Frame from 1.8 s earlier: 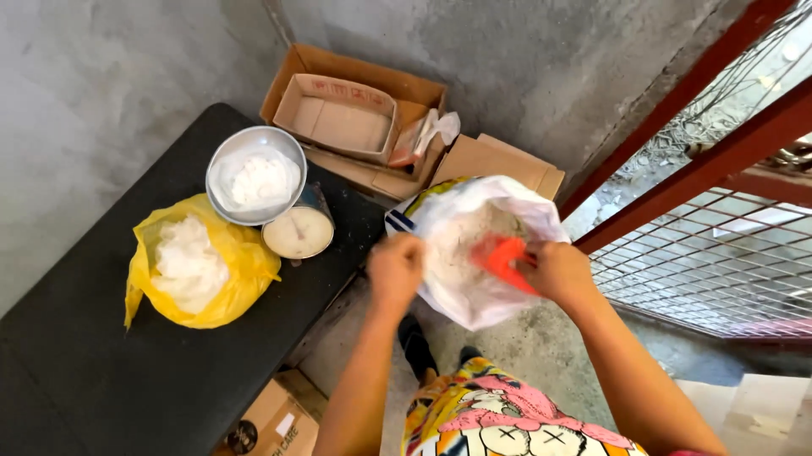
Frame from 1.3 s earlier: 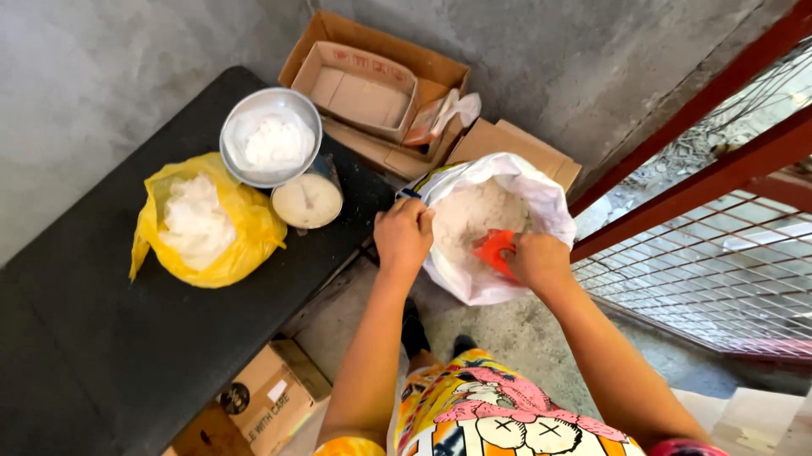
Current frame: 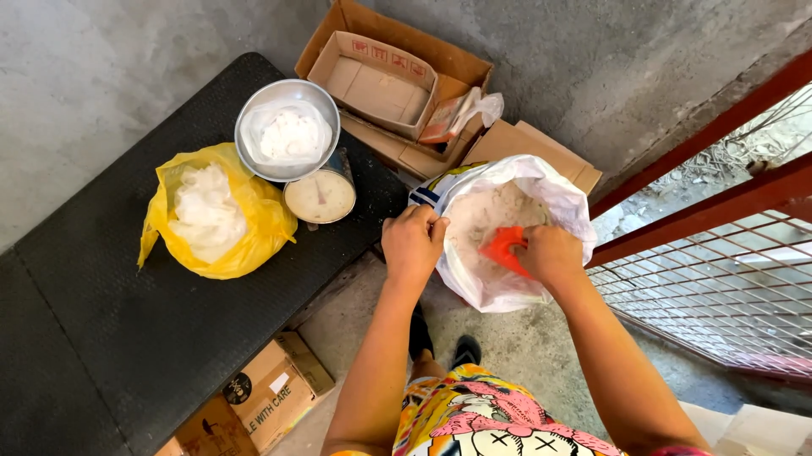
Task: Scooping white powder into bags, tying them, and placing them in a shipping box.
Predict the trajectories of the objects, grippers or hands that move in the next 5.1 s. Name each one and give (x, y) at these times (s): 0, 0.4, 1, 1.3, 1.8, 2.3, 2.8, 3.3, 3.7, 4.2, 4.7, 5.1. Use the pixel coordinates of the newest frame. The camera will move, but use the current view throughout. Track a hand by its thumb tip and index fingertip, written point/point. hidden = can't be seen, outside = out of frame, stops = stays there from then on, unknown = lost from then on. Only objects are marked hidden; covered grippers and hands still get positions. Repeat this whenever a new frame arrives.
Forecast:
red plastic scoop: (505, 247) (483, 234) (490, 231) (496, 220) (483, 216) (481, 226) (471, 219) (494, 239) (511, 263) (345, 212) (268, 162) (274, 151)
left hand: (448, 221)/(434, 228) (448, 220)/(434, 226) (448, 221)/(434, 227) (447, 222)/(433, 229) (445, 223)/(433, 229) (444, 219)/(431, 227) (440, 218)/(428, 226) (441, 215)/(430, 222) (414, 228)/(410, 232) (257, 217)/(249, 208) (253, 187)/(251, 167) (226, 180)/(217, 161)
right hand: (511, 249)/(524, 245) (492, 242)/(505, 239) (501, 241)/(512, 237) (505, 233)/(518, 228) (489, 230)/(501, 227) (488, 240)/(498, 238) (477, 230)/(489, 229) (509, 253)/(523, 249) (540, 279)/(554, 271) (362, 214)/(385, 203) (279, 153)/(288, 142) (290, 163)/(310, 153)

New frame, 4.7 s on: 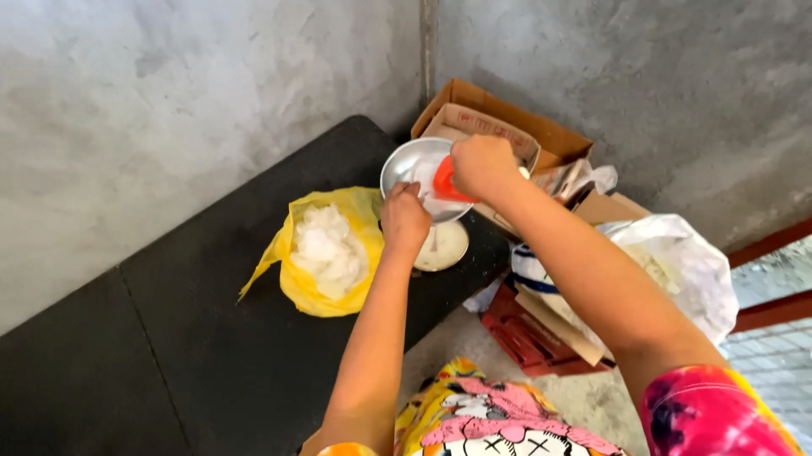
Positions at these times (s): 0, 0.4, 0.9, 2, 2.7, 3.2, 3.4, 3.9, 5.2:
red plastic scoop: (448, 181) (477, 168) (593, 217) (649, 288) (612, 286) (600, 260) (594, 260) (619, 260) (548, 244)
left hand: (419, 204)/(419, 187) (422, 191)/(418, 174) (536, 225)/(533, 205) (599, 287)/(576, 243) (591, 277)/(583, 238) (590, 278)/(579, 240) (597, 280)/(587, 243) (586, 282)/(577, 252) (461, 223)/(456, 203)
right hand: (461, 174)/(469, 165) (493, 179)/(510, 172) (617, 225)/(634, 216) (663, 301)/(675, 295) (622, 297)/(625, 288) (610, 272)/(622, 272) (603, 270)/(613, 269) (633, 277)/(645, 272) (577, 262)/(589, 257)

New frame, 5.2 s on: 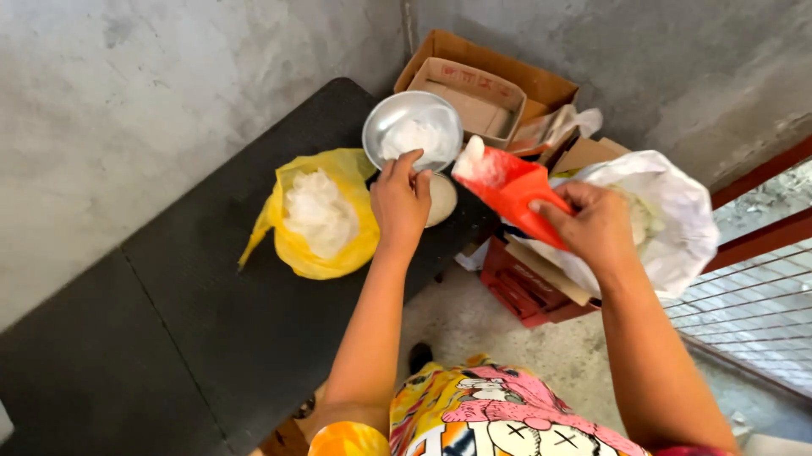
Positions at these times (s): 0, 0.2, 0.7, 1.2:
red plastic scoop: (511, 190) (483, 165) (434, 138) (425, 140)
left hand: (428, 175)/(422, 155) (415, 157)/(414, 137) (405, 155)/(416, 128) (402, 164)/(402, 125)
right hand: (537, 205)/(550, 201) (502, 176)/(522, 166) (449, 142)/(454, 134) (441, 144)/(448, 133)

